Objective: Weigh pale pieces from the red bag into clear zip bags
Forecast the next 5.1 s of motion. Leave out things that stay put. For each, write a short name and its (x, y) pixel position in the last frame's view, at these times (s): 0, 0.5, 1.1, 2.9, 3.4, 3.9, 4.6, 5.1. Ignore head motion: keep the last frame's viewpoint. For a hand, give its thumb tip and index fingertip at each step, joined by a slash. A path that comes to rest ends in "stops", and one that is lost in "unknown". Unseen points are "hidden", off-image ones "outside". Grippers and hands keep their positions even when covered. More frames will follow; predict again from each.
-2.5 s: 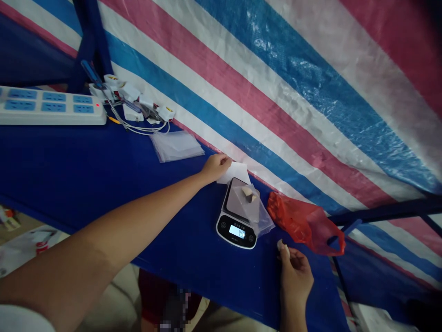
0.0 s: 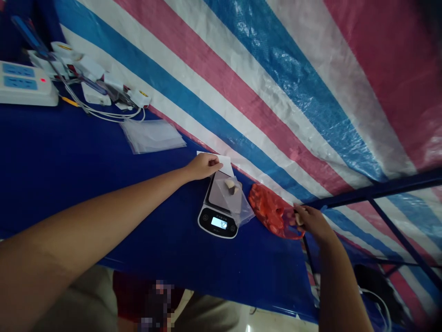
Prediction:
pale pieces: (299, 219) (261, 250) (246, 224) (230, 197) stops
left hand: (223, 166)/(214, 170) (226, 165)/(218, 171) (227, 174)/(219, 177) (215, 151)/(211, 160) (216, 152)/(212, 160) stops
right hand: (292, 204)/(290, 210) (267, 234)/(260, 239) (253, 228)/(255, 232) unknown

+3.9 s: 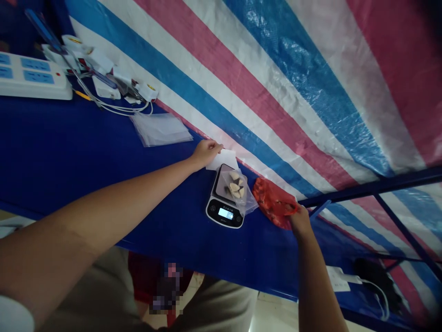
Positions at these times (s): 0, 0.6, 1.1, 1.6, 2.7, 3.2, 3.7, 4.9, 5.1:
pale piece: hidden hidden hidden hidden hidden hidden (294, 205) (259, 236) (257, 235)
left hand: (223, 146)/(219, 154) (223, 147)/(218, 155) (223, 147)/(218, 155) (223, 148)/(219, 155) (223, 149)/(219, 156) (223, 149)/(219, 156) (223, 149)/(219, 156) (227, 156)/(219, 160) (226, 155)/(218, 160)

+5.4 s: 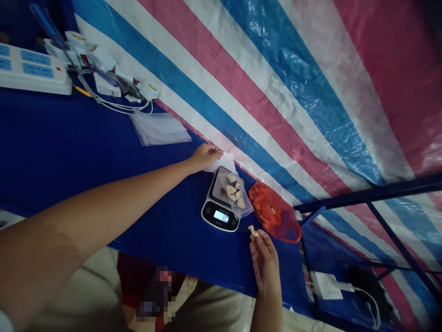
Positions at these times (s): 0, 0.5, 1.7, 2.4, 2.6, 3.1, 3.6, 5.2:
pale piece: (253, 231) (249, 236) (242, 201) hidden hidden hidden hidden hidden
left hand: (223, 154)/(217, 159) (223, 153)/(218, 159) (223, 154)/(217, 159) (222, 153)/(217, 159) (222, 153)/(217, 159) (223, 154)/(218, 160) (222, 154)/(218, 161) (217, 150)/(206, 154)
right hand: (257, 236)/(259, 230) (258, 236)/(257, 234) (252, 196)/(251, 205) unknown

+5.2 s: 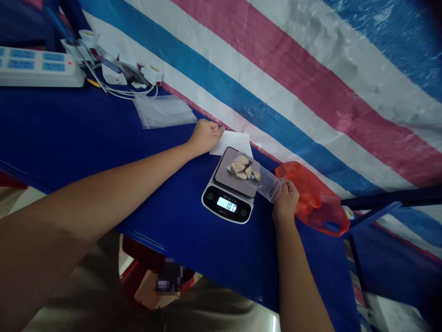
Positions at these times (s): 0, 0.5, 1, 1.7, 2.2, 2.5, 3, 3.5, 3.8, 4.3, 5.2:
clear zip bag: hidden (254, 174) (245, 167) (194, 68) (170, 64) (156, 61) stops
clear zip bag: hidden hidden hidden hidden hidden hidden hidden (168, 98) (228, 138) (238, 159) (255, 197)
left hand: (224, 128)/(209, 132) (222, 118)/(211, 123) (286, 186)/(291, 190) (185, 40)/(186, 39) unknown

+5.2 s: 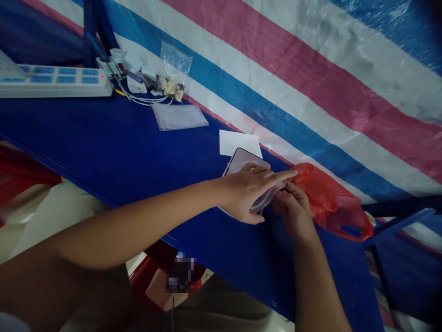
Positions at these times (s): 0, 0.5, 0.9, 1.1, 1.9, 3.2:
clear zip bag: (266, 196) (238, 169) (236, 170) (236, 167) stops
left hand: (264, 215)/(302, 171) (262, 197)/(284, 177) (263, 198)/(290, 182) (262, 192)/(286, 175) (264, 190)/(285, 177) (266, 188)/(282, 172)
right hand: (274, 191)/(274, 192) (263, 189)/(273, 192) (267, 187)/(277, 187) (278, 186)/(280, 192) (273, 194)/(262, 196) (256, 195)/(251, 189)

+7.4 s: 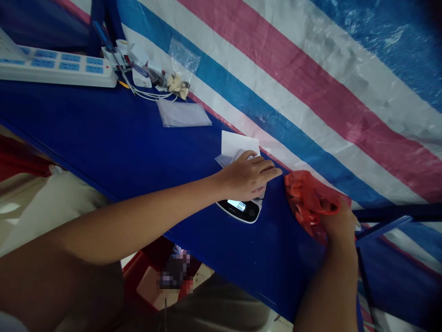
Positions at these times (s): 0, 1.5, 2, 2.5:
pale piece: hidden hidden (280, 191) (268, 188)
left hand: (264, 184)/(279, 176) (265, 194)/(300, 177) (262, 192)/(298, 171) (266, 192)/(301, 167)
right hand: (321, 201)/(322, 198) (265, 189)/(262, 198) (274, 194)/(273, 179) (261, 193)/(266, 178)

